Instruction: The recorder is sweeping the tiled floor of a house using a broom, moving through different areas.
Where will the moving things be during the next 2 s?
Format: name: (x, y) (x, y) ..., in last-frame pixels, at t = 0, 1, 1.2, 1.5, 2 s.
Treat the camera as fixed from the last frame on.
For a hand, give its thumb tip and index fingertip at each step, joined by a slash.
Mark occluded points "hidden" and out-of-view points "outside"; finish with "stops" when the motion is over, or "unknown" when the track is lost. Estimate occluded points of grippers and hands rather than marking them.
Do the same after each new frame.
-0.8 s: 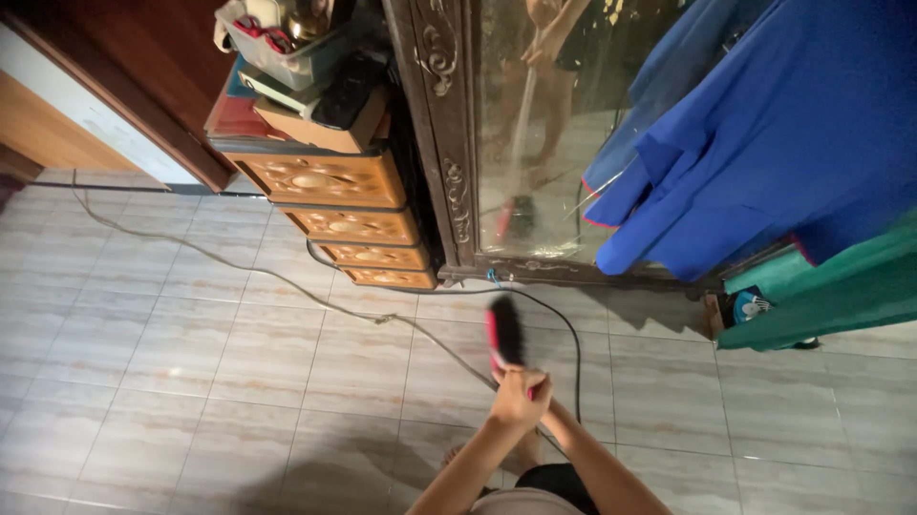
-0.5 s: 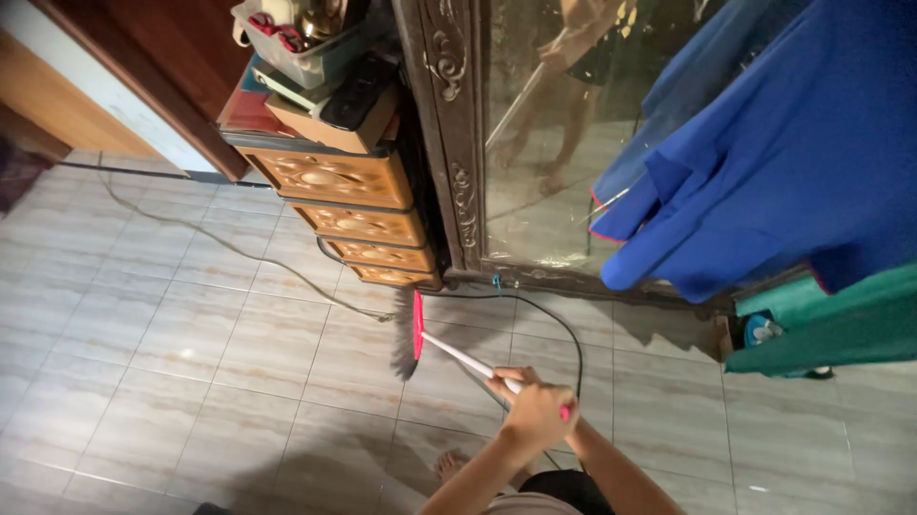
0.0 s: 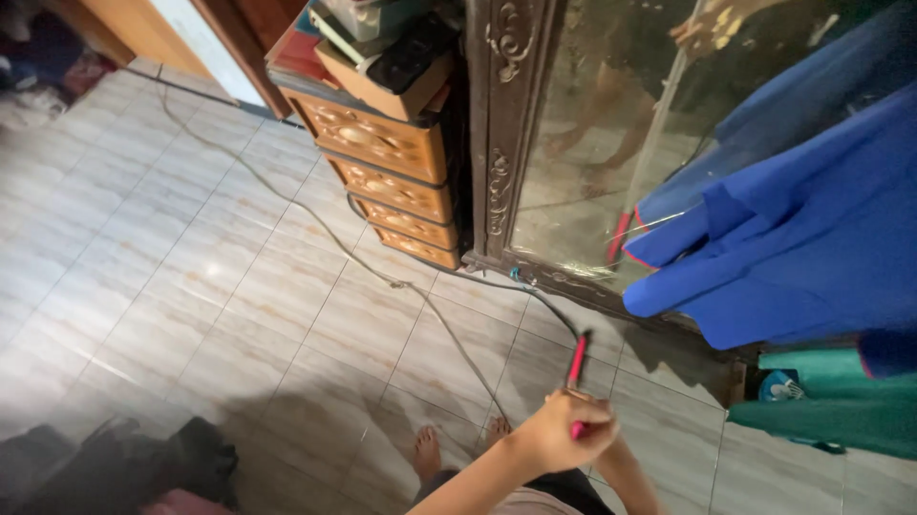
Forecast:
pink broom with white handle and black bristles: (576, 378) (364, 308) (315, 314) (190, 290) (240, 213)
left hand: (613, 426)/(601, 433) (372, 354)/(357, 363) (321, 341)/(310, 349) (290, 330)/(281, 333) (230, 238)/(230, 243)
right hand: (556, 416)/(558, 404) (359, 363)/(374, 363) (300, 353)/(316, 353) (239, 330)/(241, 314) (251, 267)/(267, 267)

